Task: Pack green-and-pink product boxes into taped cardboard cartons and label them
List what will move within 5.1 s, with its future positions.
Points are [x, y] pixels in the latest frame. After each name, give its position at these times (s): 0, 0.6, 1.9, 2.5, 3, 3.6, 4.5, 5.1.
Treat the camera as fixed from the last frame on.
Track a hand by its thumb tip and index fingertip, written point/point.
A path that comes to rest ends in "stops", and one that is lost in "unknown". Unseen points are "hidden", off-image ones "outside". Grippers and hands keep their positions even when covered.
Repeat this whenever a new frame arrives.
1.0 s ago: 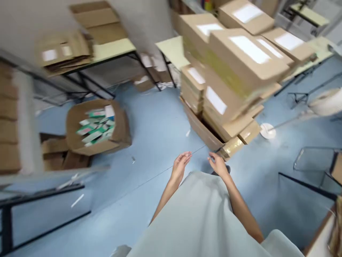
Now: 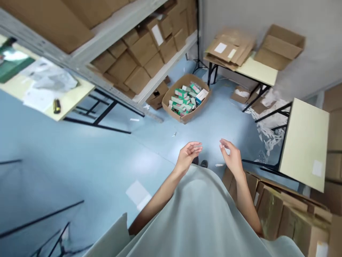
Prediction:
green-and-pink product box: hidden hidden [180, 114] [178, 103] [191, 84] [253, 79] [326, 93] [341, 96]
left hand: [201, 153]/[199, 144] [189, 91]/[187, 89] [169, 107]/[169, 108] [170, 101]/[170, 104] [183, 82]/[184, 85] [246, 66]/[243, 73] outside outside
right hand: [221, 145]/[219, 141] [189, 88]/[188, 89] [181, 110]/[180, 112] [184, 104]/[184, 106] [195, 78]/[200, 83] [262, 83]/[259, 89] [308, 102]/[305, 100] [331, 93]/[323, 102]

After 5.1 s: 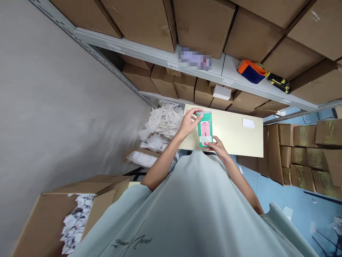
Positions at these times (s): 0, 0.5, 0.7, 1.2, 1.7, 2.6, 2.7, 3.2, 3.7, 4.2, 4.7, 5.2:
green-and-pink product box: [205, 129] [205, 127] [200, 127] [191, 123] [198, 127] [192, 128] [191, 128] [190, 142] [201, 124] [198, 134] [194, 118] [191, 118]
left hand: [204, 115]/[203, 111] [197, 142]/[203, 137] [196, 143]/[198, 131] [193, 141]/[182, 127] [184, 146]/[184, 134] [182, 142]/[179, 135] [175, 136]/[176, 135] [175, 129]/[178, 130] [183, 140]/[176, 128] [189, 130]/[187, 128] [191, 125]/[189, 125] [176, 131]/[174, 132]
right hand: [204, 142]/[208, 138] [203, 140]/[202, 140] [203, 140]/[201, 143] [186, 119]/[194, 102] [199, 114]/[199, 108] [193, 124]/[198, 116] [191, 131]/[196, 120] [189, 157]/[188, 148] [215, 117]/[216, 120] [206, 128]/[207, 134] [194, 107]/[196, 106] [190, 112]/[184, 107]

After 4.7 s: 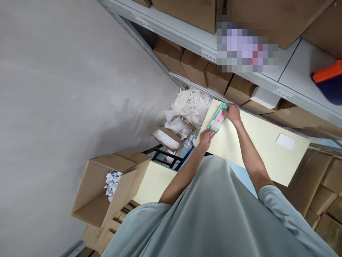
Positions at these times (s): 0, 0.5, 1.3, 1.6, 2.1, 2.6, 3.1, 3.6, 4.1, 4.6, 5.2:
small folding cardboard carton with white label: hidden [135, 249] [135, 249] [135, 249] outside outside [194, 196] [262, 159] [266, 157] [265, 155] [267, 158]
left hand: [213, 129]/[210, 129] [196, 135]/[193, 134] [137, 252]/[137, 248] outside outside outside [159, 207]/[155, 197] [237, 153]/[235, 145] [248, 145]/[245, 141] [239, 148]/[244, 142] [257, 158]/[254, 150]
right hand: [222, 108]/[225, 106] [215, 115]/[210, 107] [130, 256]/[130, 248] outside outside outside [226, 215]/[231, 200] [281, 175]/[281, 171] [287, 178]/[276, 167] [279, 175]/[276, 167] [279, 165]/[271, 160]

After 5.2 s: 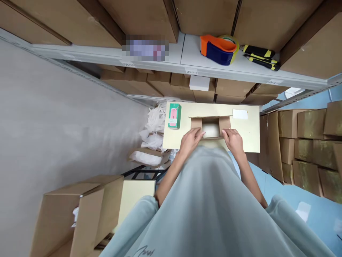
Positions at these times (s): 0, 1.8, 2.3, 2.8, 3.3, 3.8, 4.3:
orange-and-blue tape dispenser: [219, 49] [219, 49] [219, 49] [219, 49] [214, 49] [214, 109] [209, 130]
right hand: [221, 131]/[221, 132] [221, 121]/[225, 112] [221, 125]/[224, 116] [225, 72]/[225, 62] [221, 62]/[222, 51] [210, 123]/[208, 114] [206, 142]/[202, 130]

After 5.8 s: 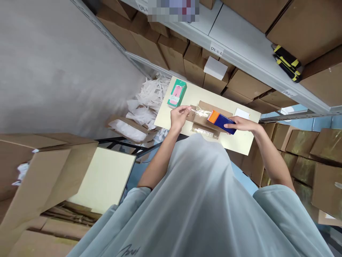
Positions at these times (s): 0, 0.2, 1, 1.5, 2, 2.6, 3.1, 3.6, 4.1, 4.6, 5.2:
small folding cardboard carton with white label: [207, 119] [207, 119] [209, 118] [213, 121] [214, 120] [215, 121] [215, 121] [213, 124] [213, 124] [216, 120] [217, 120]
orange-and-blue tape dispenser: [222, 122] [219, 118] [216, 116] [227, 121] [251, 130] [241, 128] [244, 102] [250, 59] [247, 36] [250, 38] [250, 38]
left hand: [192, 107]/[191, 108] [190, 108]/[190, 108] [205, 121]/[199, 100] [204, 129]/[206, 104] [205, 128]/[207, 105] [205, 129]/[207, 105] [204, 128]/[208, 106] [241, 68]/[247, 69] [223, 73]/[230, 72] [203, 114]/[199, 108] [204, 112]/[199, 110]
right hand: [223, 128]/[226, 130] [219, 122]/[225, 126] [213, 119]/[221, 123] [225, 125]/[231, 129] [248, 132]/[255, 134] [236, 132]/[240, 133] unknown

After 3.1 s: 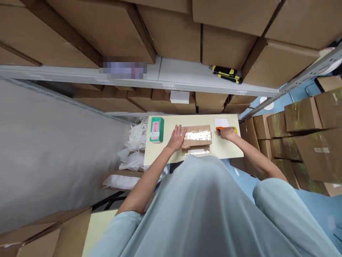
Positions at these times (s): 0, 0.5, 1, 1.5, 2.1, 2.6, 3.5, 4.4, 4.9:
small folding cardboard carton with white label: [197, 138] [187, 143] [187, 143] [191, 138] [194, 137] [190, 127] [187, 135] [185, 136] [185, 138]
orange-and-blue tape dispenser: [211, 112] [195, 81] [185, 68] [189, 68] stops
left hand: [190, 148]/[186, 128] [187, 92]/[193, 90] [178, 100]/[183, 97] [183, 136]/[178, 133] [184, 134]/[180, 134] [176, 137]/[172, 134] [168, 135]/[169, 133] [181, 142]/[182, 144] [181, 153]/[181, 152]

